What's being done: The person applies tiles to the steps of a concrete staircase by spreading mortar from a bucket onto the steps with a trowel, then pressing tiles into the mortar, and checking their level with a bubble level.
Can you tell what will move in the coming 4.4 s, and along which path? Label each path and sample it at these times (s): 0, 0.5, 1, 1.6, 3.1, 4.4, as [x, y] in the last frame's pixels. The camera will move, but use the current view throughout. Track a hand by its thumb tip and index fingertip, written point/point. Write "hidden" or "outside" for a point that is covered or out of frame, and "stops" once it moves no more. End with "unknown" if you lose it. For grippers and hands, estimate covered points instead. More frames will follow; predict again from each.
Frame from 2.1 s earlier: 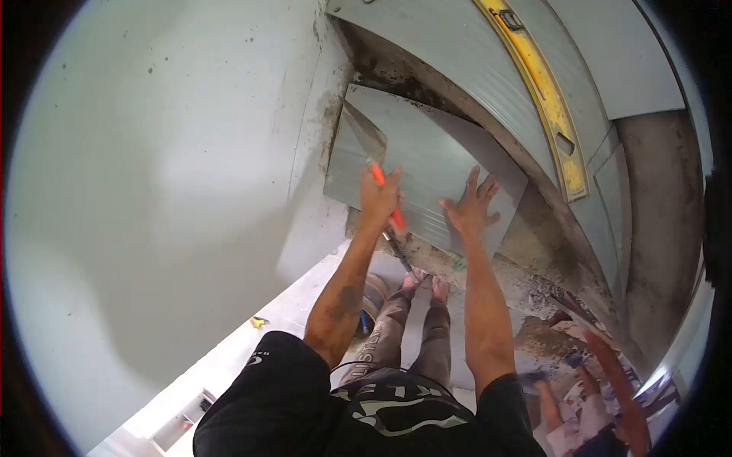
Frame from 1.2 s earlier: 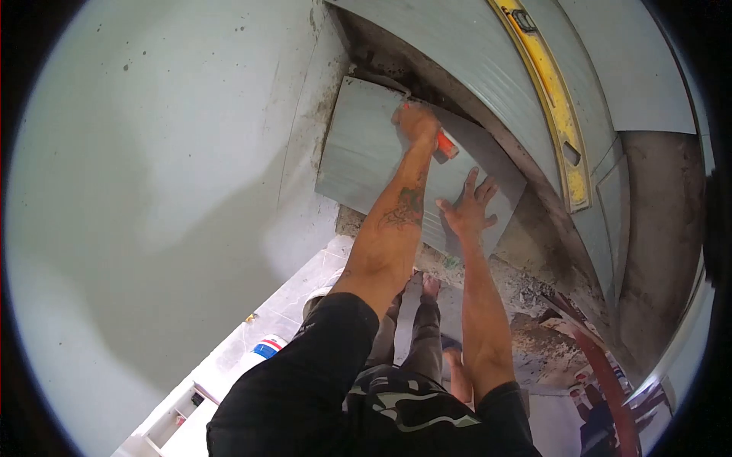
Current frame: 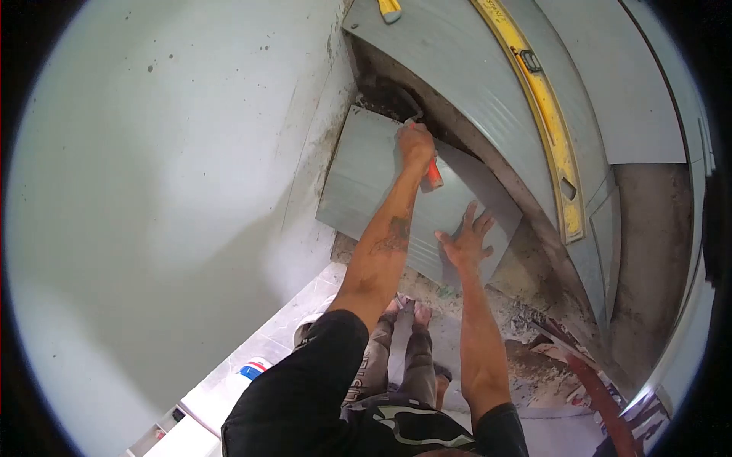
orange-handled pointed trowel: [414, 123] [418, 136] [396, 131] [378, 303] [554, 454] [606, 448]
left hand: [421, 124]/[425, 135] [423, 135]/[423, 140] [400, 131]/[404, 134] [386, 298]/[379, 307] outside/[548, 453] [602, 451]/[601, 450]

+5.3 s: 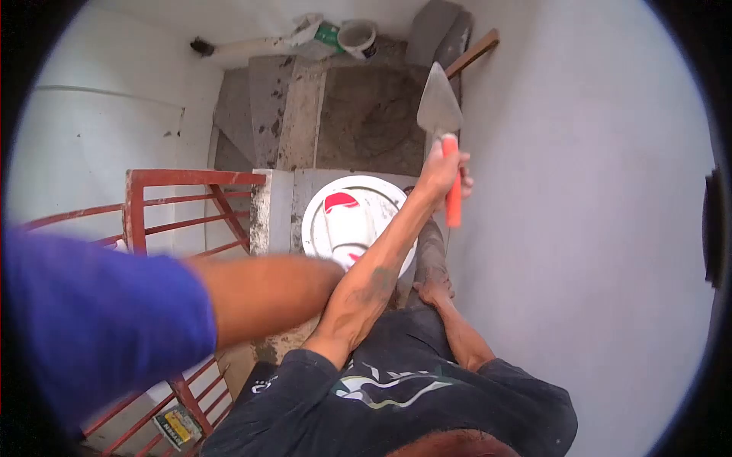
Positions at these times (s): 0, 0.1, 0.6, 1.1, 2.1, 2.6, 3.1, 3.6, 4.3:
orange-handled pointed trowel: [446, 137] [433, 105] [344, 109] [337, 142] [357, 93] [352, 72] [384, 99] [445, 301] [383, 426]
left hand: [466, 152]/[459, 153] [448, 112]/[443, 115] [356, 108]/[352, 112] [346, 145]/[345, 146] [365, 97]/[364, 97] [366, 82]/[361, 82] [395, 91]/[403, 118] [458, 307]/[453, 317] [394, 425]/[400, 422]
right hand: [417, 285]/[437, 270] [421, 274]/[440, 253] [428, 240]/[443, 226] [426, 226]/[439, 214] [421, 212]/[433, 202] [413, 132]/[410, 135] [419, 59]/[390, 47] [470, 203]/[444, 193] [336, 361]/[328, 374]

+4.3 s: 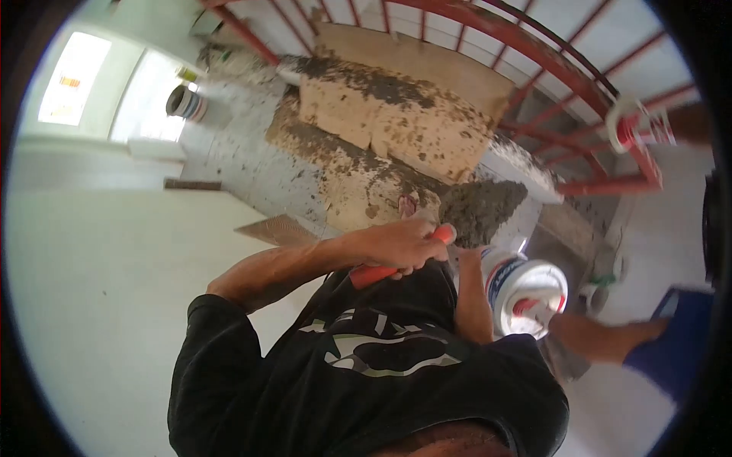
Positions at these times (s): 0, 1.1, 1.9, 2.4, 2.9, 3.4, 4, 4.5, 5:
orange-handled pointed trowel: [444, 233] [187, 28] [190, 6] [218, 2] [237, 9] [222, 8] [226, 8] stops
left hand: [446, 255]/[428, 259] [191, 26]/[189, 32] [191, 5]/[193, 8] outside/[222, 2] [237, 7]/[237, 11] [222, 9]/[221, 11] [223, 11]/[224, 13] [223, 12]/[223, 14] [228, 9]/[229, 12]
right hand: [492, 208]/[479, 187] [225, 24]/[217, 28] outside outside outside stops

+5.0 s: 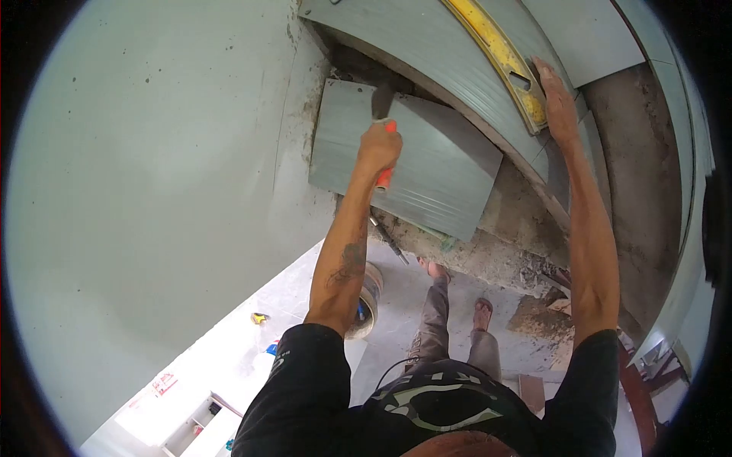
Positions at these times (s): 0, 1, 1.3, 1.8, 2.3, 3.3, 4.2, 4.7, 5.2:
orange-handled pointed trowel: [387, 123] [331, 81] [323, 82] [367, 82] [357, 88] [380, 98] [426, 114] [377, 97] [379, 90]
left hand: [396, 130]/[395, 134] [336, 91]/[335, 84] [325, 104]/[319, 89] [379, 88]/[369, 82] [370, 90]/[359, 87] [394, 105]/[382, 98] [444, 124]/[422, 112] [391, 104]/[374, 99] [392, 95]/[379, 88]

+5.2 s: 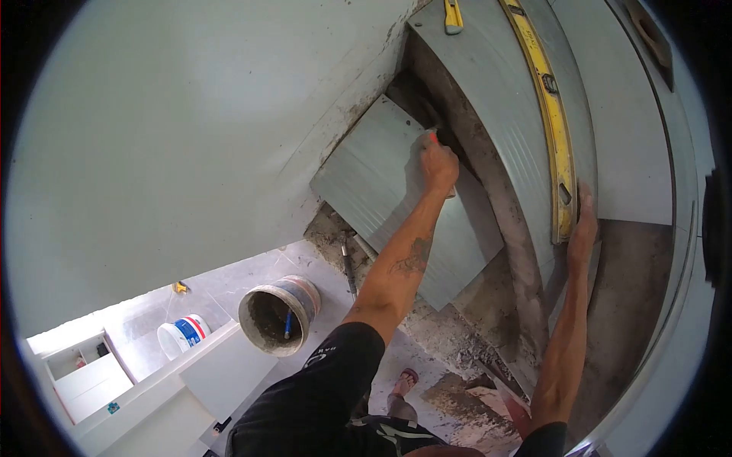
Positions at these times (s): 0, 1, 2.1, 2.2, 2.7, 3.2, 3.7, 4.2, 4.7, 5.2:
orange-handled pointed trowel: [433, 135] [343, 332] [284, 411] [282, 402] [273, 401] [290, 429] [354, 349] [339, 240] [315, 245] [315, 245]
blue-handled trowel: [288, 324] [288, 324] [288, 324] [288, 324] [288, 324] [288, 324] [288, 324] [288, 324] [287, 323] [300, 307]
narrow triangular tile piece: [582, 276] [582, 276] [582, 276] [582, 276] [582, 276] [568, 269] [535, 367] [423, 408] [365, 374] [326, 365]
left hand: [444, 146]/[433, 133] [353, 354]/[341, 352] [295, 429]/[291, 430] [295, 420]/[288, 419] [284, 419]/[278, 416] [302, 438]/[298, 438] [363, 368]/[357, 364] [349, 257]/[337, 248] [282, 311]/[281, 308] [290, 310]/[289, 313]
right hand: [590, 196]/[582, 180] [592, 228]/[606, 216] [446, 436]/[440, 434] [442, 437]/[436, 435] [552, 331]/[574, 321] [556, 283]/[580, 284] [533, 379]/[528, 373] [432, 416]/[417, 426] [376, 377]/[361, 378] [336, 369]/[318, 371]

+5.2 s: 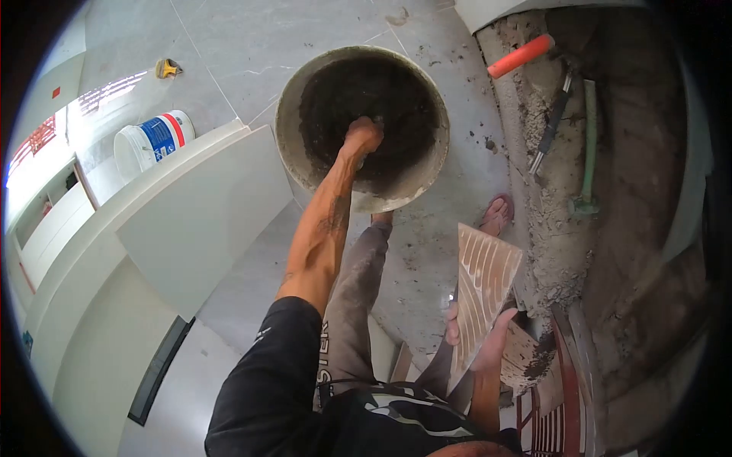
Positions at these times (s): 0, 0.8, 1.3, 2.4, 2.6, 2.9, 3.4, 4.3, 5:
blue-handled trowel: [374, 128] [398, 144] [322, 183] hidden hidden hidden hidden hidden hidden
narrow triangular tile piece: [484, 286] [503, 214] [454, 305] hidden hidden hidden hidden hidden hidden
left hand: [383, 127]/[373, 132] [402, 146]/[396, 151] [285, 243]/[289, 246] unknown
right hand: [517, 305]/[464, 293] [545, 223]/[494, 192] [534, 226]/[450, 199] unknown

